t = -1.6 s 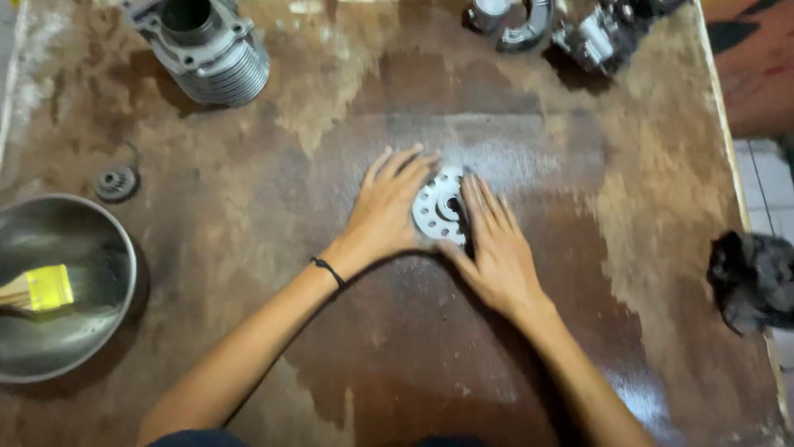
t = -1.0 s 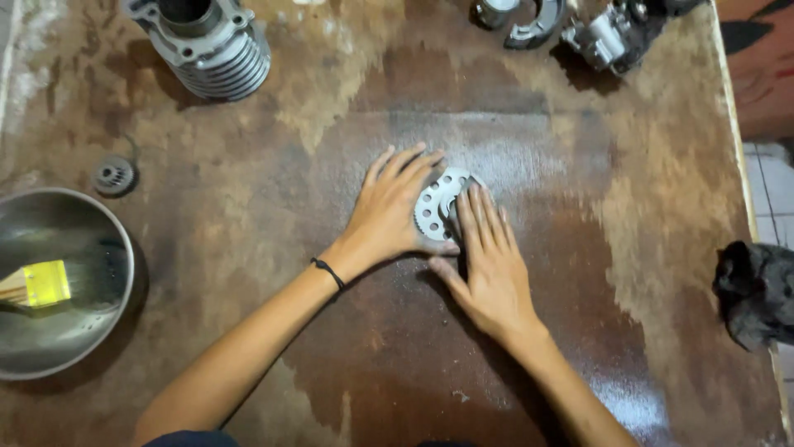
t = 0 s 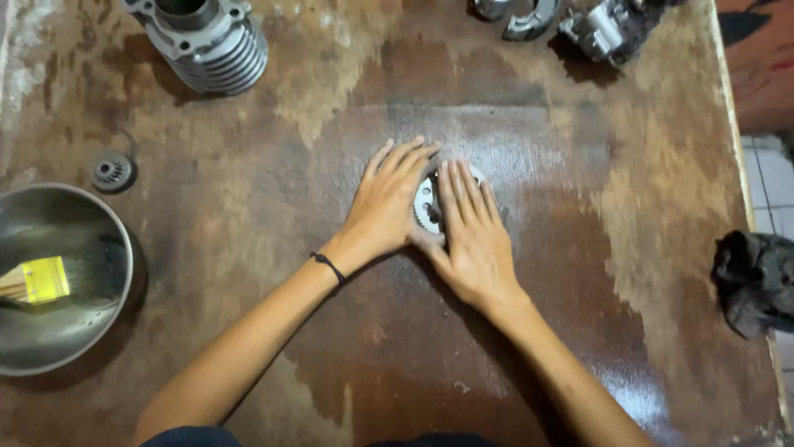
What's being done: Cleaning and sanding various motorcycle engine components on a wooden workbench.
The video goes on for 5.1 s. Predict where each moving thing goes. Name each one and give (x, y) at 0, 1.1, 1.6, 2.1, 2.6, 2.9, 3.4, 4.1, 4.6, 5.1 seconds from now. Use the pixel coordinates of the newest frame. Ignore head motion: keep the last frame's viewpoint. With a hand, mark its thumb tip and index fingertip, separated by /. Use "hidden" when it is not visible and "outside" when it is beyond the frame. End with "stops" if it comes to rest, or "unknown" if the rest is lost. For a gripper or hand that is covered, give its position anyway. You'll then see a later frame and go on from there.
small dark sandpaper piece: (438, 199) hidden (456, 188) (446, 189) (441, 202) (438, 205) (439, 201) (440, 207) (439, 201) (445, 188)
left hand: (444, 234)/(435, 151) (446, 241)/(436, 158) (453, 242)/(437, 160) (451, 247)/(435, 155) (453, 245)/(434, 154) (452, 248)/(433, 159) (452, 245)/(435, 157) (444, 244)/(433, 151) (444, 242)/(433, 153) (452, 246)/(435, 154)
right hand: (416, 232)/(449, 166) (419, 208)/(453, 148) (457, 230)/(450, 186) (445, 222)/(445, 174) (450, 225)/(441, 182) (449, 228)/(436, 186) (451, 224)/(438, 185) (443, 241)/(431, 201) (444, 230)/(438, 186) (449, 218)/(444, 175)

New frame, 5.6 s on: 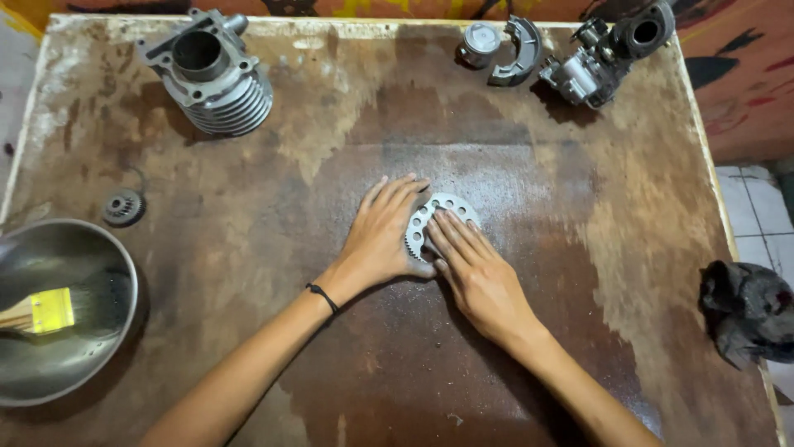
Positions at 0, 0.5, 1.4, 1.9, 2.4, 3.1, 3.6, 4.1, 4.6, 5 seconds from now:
right hand: (436, 263)/(431, 220) (439, 243)/(440, 201) (439, 254)/(431, 213) (442, 266)/(426, 229) (445, 266)/(431, 226) (435, 267)/(415, 230) (444, 259)/(421, 225) (438, 262)/(425, 224) (426, 269)/(423, 225) (427, 257)/(429, 218)

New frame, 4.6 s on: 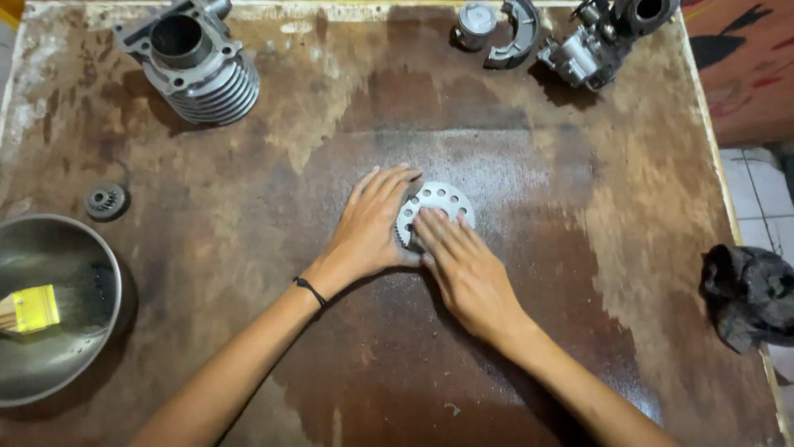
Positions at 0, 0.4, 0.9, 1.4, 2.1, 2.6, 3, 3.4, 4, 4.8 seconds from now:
small dark sandpaper piece: (418, 228) (416, 229) (416, 222) (456, 221) (451, 209) (456, 231) (456, 241) (460, 236) hidden hidden
left hand: (433, 269)/(419, 177) (436, 263)/(419, 171) (426, 265)/(414, 175) (432, 267)/(414, 179) (432, 266)/(416, 180) (436, 272)/(417, 182) (439, 265)/(430, 202) (448, 239)/(432, 204) (445, 245)/(439, 205) (436, 242)/(434, 221)
right hand: (422, 261)/(419, 216) (423, 249)/(424, 209) (422, 247)/(418, 205) (429, 260)/(460, 194) (425, 243)/(456, 180) (426, 266)/(463, 201) (434, 286)/(463, 217) (439, 281)/(462, 213) (428, 299)/(466, 214) (420, 267)/(458, 183)

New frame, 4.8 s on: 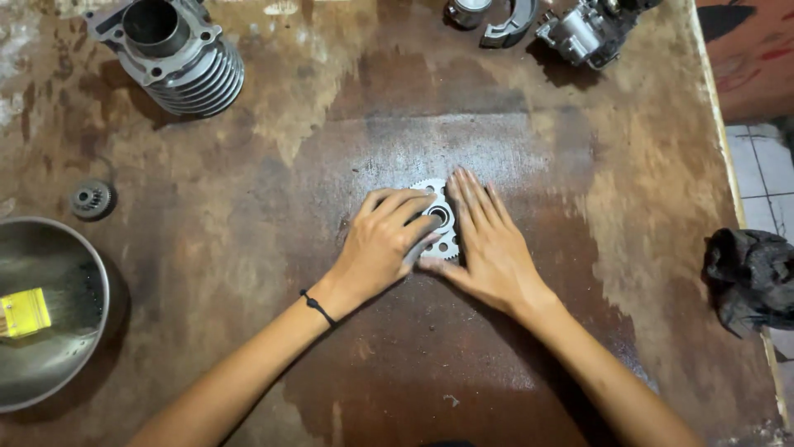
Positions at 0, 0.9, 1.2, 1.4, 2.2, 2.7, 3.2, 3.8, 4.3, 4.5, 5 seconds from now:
right hand: (420, 264)/(458, 176) (426, 273)/(461, 184) (427, 261)/(455, 174) (436, 299)/(466, 208) (439, 288)/(469, 205) (429, 261)/(456, 176) (424, 250)/(449, 167) (434, 251)/(455, 173) (427, 253)/(448, 167) (439, 299)/(460, 202) (439, 298)/(462, 201)

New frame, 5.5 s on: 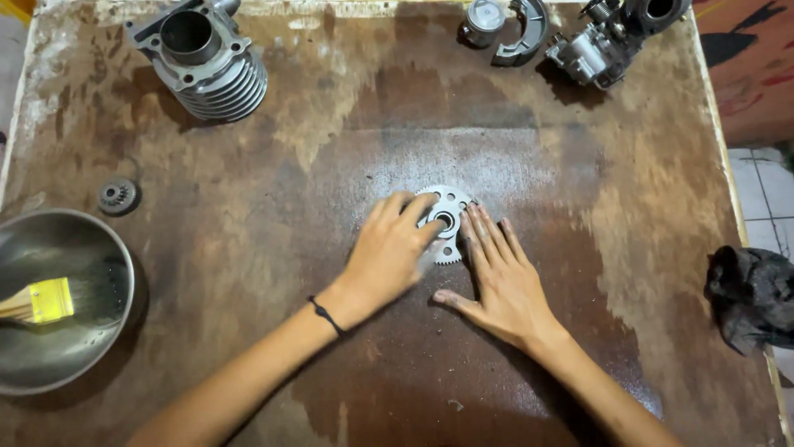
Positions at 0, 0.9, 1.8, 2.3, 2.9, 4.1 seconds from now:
large silver perforated gear: (443, 223) (436, 222) (431, 222) (434, 226) (430, 222) (425, 223)
small dark sandpaper piece: hidden (464, 195) (458, 203) (460, 212) (451, 193) (442, 189)
right hand: (433, 298)/(469, 211) (468, 220)/(470, 198) (434, 282)/(461, 206) (435, 294)/(463, 217) (435, 271)/(456, 198) (430, 262)/(445, 193)

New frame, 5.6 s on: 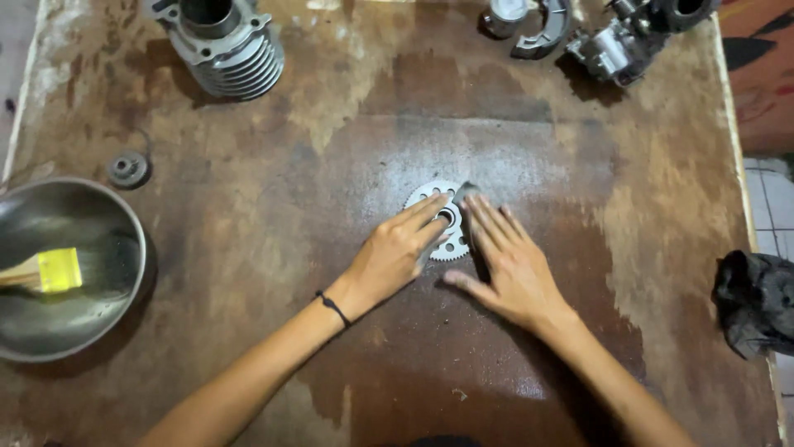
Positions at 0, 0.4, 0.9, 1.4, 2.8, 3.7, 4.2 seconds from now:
small dark sandpaper piece: (466, 199) (477, 215) (478, 206) (476, 203) (472, 203) (471, 209) (468, 230)
right hand: (443, 277)/(468, 199) (448, 295)/(476, 221) (446, 289)/(476, 211) (445, 284)/(475, 205) (444, 289)/(474, 206) (446, 296)/(471, 213) (441, 316)/(468, 234)

